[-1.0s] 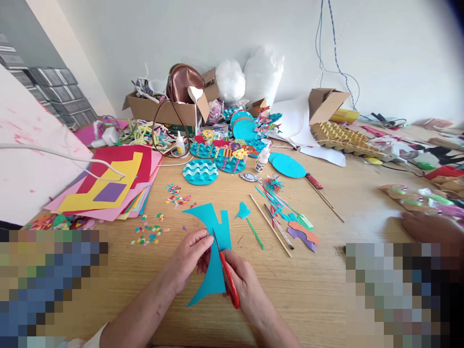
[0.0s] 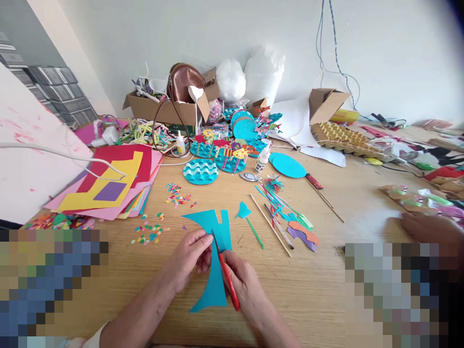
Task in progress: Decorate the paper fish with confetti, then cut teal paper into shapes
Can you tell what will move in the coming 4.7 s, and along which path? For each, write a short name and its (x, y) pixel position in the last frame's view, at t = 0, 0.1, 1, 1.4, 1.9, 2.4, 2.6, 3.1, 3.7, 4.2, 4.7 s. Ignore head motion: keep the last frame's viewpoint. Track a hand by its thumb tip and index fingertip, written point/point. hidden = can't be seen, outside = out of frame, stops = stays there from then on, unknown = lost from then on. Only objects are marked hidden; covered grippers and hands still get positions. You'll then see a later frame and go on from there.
red-handled scissors: (226, 274) (226, 274) (226, 273) (225, 273) (225, 275) (227, 272) (226, 271) (229, 272) (249, 261) (230, 242) (236, 238)
teal paper piece: (215, 256) (215, 256) (216, 261) (216, 261) (216, 261) (218, 261) (218, 261) (221, 267) (211, 248) (208, 232) (217, 247)
left hand: (216, 235)/(209, 251) (216, 236)/(210, 252) (213, 233)/(208, 248) (212, 234)/(207, 250) (212, 236)/(207, 250) (216, 240)/(210, 255) (217, 241)/(210, 256) (219, 245)/(214, 259) (214, 232)/(208, 242) (207, 212)/(201, 218) (222, 254)/(223, 243)
right hand: (217, 256)/(214, 276) (217, 257)/(213, 275) (218, 256)/(220, 276) (218, 259)/(223, 279) (218, 259)/(221, 278) (218, 254)/(211, 274) (217, 256)/(211, 274) (220, 254)/(211, 275) (238, 247)/(237, 265) (217, 257)/(224, 247) (220, 248)/(227, 238)

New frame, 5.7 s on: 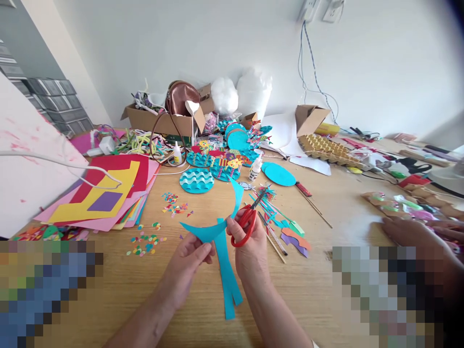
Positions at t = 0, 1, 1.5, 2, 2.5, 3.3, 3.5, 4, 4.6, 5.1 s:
red-handled scissors: (246, 218) (230, 268) (230, 268) (240, 253) (252, 241) (234, 242) (232, 266) (228, 268) stops
teal paper piece: (216, 229) (208, 227) (208, 230) (215, 220) (215, 217) (213, 219) (208, 214) (211, 217) stops
left hand: (210, 243)/(212, 244) (209, 231)/(211, 234) (211, 234)/(212, 237) (224, 224)/(225, 227) (221, 225)/(217, 230) (215, 227)/(214, 233) (211, 224)/(211, 228) (214, 224)/(216, 225) stops
right hand: (229, 219)/(236, 218) (222, 255)/(229, 273) (221, 253)/(230, 273) (234, 240)/(237, 258) (238, 239)/(243, 243) (224, 236)/(229, 244) (224, 255)/(231, 268) (220, 252)/(224, 268) stops

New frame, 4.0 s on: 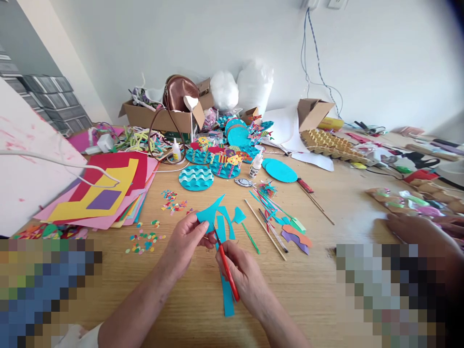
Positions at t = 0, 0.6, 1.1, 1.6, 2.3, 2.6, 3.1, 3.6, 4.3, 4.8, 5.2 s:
red-handled scissors: (226, 266) (226, 265) (225, 265) (224, 263) (225, 261) (227, 261) (237, 260) (255, 244) (243, 229) (237, 230) (234, 236)
teal paper piece: (209, 215) (209, 215) (209, 215) (208, 217) (214, 226) (214, 230) (224, 233) (224, 235) (220, 231) (211, 231) (207, 228)
left hand: (213, 222)/(214, 223) (213, 224)/(215, 224) (213, 224)/(215, 224) (210, 225)/(213, 227) (215, 231)/(218, 236) (219, 234)/(220, 239) (227, 237)/(228, 242) (231, 240)/(230, 243) (216, 229)/(216, 235) (215, 237)/(212, 242) (213, 233)/(213, 238)
right hand: (218, 250)/(223, 266) (217, 249)/(223, 265) (218, 250)/(226, 268) (217, 251)/(224, 269) (219, 250)/(219, 266) (218, 250)/(219, 266) (228, 248)/(222, 265) (235, 243)/(241, 242) (225, 234)/(232, 227) (220, 234)/(229, 228) (219, 236)/(225, 236)

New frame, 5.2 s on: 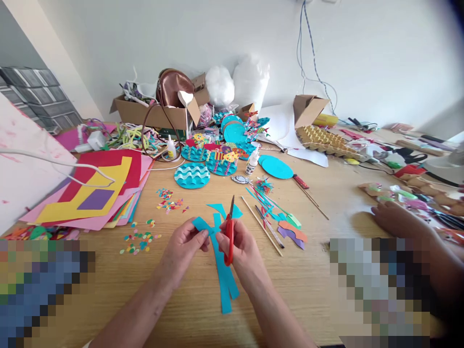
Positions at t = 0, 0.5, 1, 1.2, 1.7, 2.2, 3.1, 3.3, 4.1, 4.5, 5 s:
red-handled scissors: (230, 234) (226, 265) (273, 282) (286, 286) (285, 288) (285, 284) (285, 284) (285, 284) (286, 283) (291, 276) (236, 224)
teal paper piece: (203, 226) (196, 221) (202, 247) (209, 256) (215, 257) stops
curved teal paper scrap: (220, 210) (220, 210) (220, 210) (220, 210) (220, 210) (220, 210) (238, 199) (241, 211) (210, 235) (207, 233) (201, 255)
left hand: (210, 231)/(209, 236) (206, 225)/(205, 228) (203, 251)/(201, 254) (204, 255)/(207, 261) (211, 258)/(215, 260) (214, 252)/(218, 252) (208, 237)/(213, 237) (208, 226)/(212, 226) (211, 233)/(207, 243) (214, 231)/(208, 240) (219, 242)/(213, 247)
right hand: (215, 234)/(221, 234) (217, 252)/(226, 267) (269, 272)/(275, 287) (283, 279)/(290, 293) (277, 276)/(272, 274) (241, 223)/(241, 221) (235, 194)/(229, 188) (239, 198)/(239, 195) (292, 283)/(291, 288) (286, 279)/(284, 278) (226, 234)/(230, 230)

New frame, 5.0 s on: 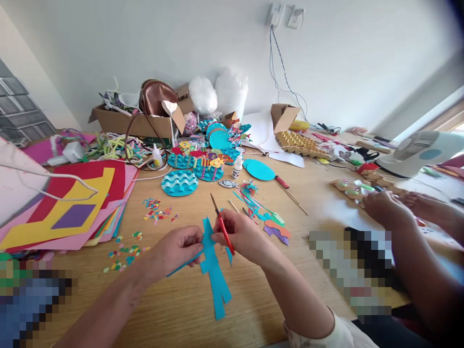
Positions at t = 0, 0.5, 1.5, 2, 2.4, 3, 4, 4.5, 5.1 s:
red-handled scissors: (223, 227) (235, 221) (232, 232) (233, 270) (233, 265) (234, 261) (237, 261) (246, 256) (241, 234)
curved teal paper scrap: (190, 260) (206, 220) (199, 223) (203, 220) (205, 219) (208, 217) (212, 221) (214, 222) (217, 220)
left hand: (208, 247)/(203, 252) (210, 231)/(211, 230) (207, 227)/(208, 232) (211, 224)/(212, 229) (218, 228)/(219, 231) (221, 227)/(222, 231) (224, 235)/(228, 236) (224, 236)/(223, 242) (225, 235)/(222, 236)
right hand: (215, 238)/(218, 233) (221, 220)/(227, 221) (220, 229)/(225, 235) (220, 256)/(231, 275) (220, 252)/(226, 269) (223, 248)/(232, 268) (224, 246)/(229, 267) (231, 244)/(234, 259) (224, 238)/(230, 235)

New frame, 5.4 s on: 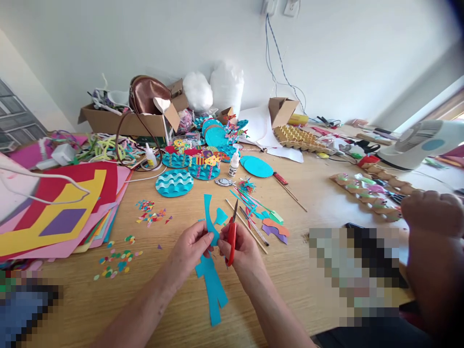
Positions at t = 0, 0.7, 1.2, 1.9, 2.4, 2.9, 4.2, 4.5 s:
red-handled scissors: (232, 236) (232, 225) (233, 267) (226, 270) (227, 269) (228, 270) (271, 276) (282, 273)
curved teal paper scrap: (210, 222) (215, 234) (203, 219) (210, 220) (213, 221) (220, 223) (229, 250) hidden
left hand: (218, 234)/(217, 240) (212, 232)/(213, 245) (201, 232)/(199, 239) (208, 236)/(205, 241) (210, 237)/(208, 240) (214, 240)/(210, 244) (219, 248)/(218, 248) (225, 263)/(223, 261)
right hand: (217, 242)/(223, 234) (218, 233)/(224, 224) (223, 255)/(233, 272) (215, 255)/(226, 273) (216, 256)/(226, 274) (218, 258)/(230, 275) (262, 264)/(261, 266) (228, 259)/(223, 262)

